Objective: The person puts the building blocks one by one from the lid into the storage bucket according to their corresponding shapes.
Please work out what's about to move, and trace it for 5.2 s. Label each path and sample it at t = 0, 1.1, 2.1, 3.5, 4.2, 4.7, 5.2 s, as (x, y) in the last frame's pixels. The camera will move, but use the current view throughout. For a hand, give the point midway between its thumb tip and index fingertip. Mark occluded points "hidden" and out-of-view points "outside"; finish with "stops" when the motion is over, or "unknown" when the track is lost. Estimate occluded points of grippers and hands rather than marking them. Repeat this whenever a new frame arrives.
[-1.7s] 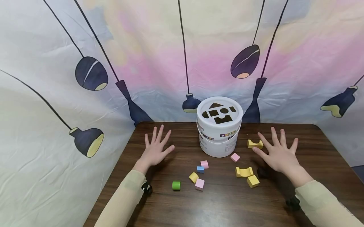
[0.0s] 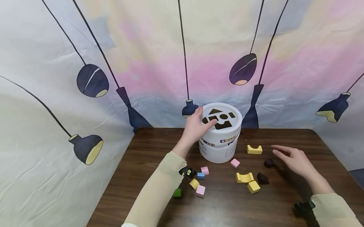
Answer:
dark purple cylinder block: (268, 163) (268, 163) (267, 163) (266, 148) (246, 115) (231, 111) (227, 114)
right hand: (269, 149) (267, 157) (263, 163) (263, 148) (244, 113) (227, 110) (223, 111)

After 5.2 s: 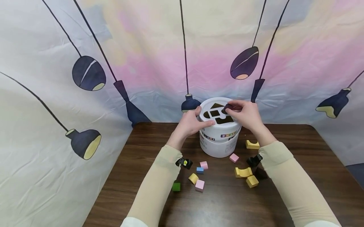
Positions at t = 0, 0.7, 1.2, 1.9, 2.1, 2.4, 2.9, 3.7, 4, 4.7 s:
right hand: (223, 106) (222, 108) (222, 109) (235, 113) (245, 117) (247, 128) (251, 137) (249, 144) stops

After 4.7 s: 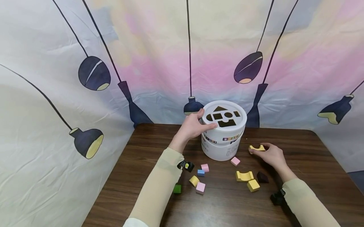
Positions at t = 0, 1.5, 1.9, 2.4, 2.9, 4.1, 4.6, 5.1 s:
yellow arch block: (257, 149) (258, 150) (258, 149) (261, 141) (261, 125) (234, 117) (231, 120) (229, 120)
right hand: (253, 148) (256, 150) (257, 149) (260, 139) (262, 124) (232, 115) (228, 116) (225, 118)

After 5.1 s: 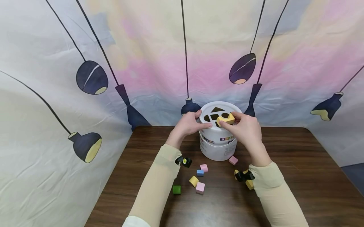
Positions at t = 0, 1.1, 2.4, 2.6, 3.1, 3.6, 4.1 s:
right hand: (222, 117) (220, 120) (221, 120) (221, 119) (227, 118) (242, 131) (250, 158)

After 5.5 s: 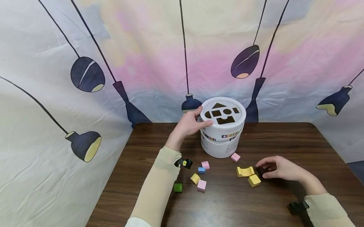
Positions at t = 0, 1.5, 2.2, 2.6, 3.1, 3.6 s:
dark purple triangular block: (262, 171) (261, 167) (262, 161) (262, 158) (266, 146) (271, 124)
right hand: (255, 172) (259, 164) (261, 157) (262, 154) (268, 144) (275, 123)

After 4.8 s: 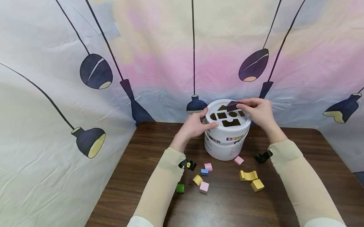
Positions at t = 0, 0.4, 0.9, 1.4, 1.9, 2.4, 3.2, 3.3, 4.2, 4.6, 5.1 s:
dark purple triangular block: (233, 106) (226, 105) (224, 106) (224, 106) (224, 107) hidden hidden hidden hidden hidden hidden
right hand: (234, 103) (228, 103) (225, 104) (225, 104) (224, 106) (225, 106) (230, 101) (233, 101) (254, 130) (256, 155) (258, 177)

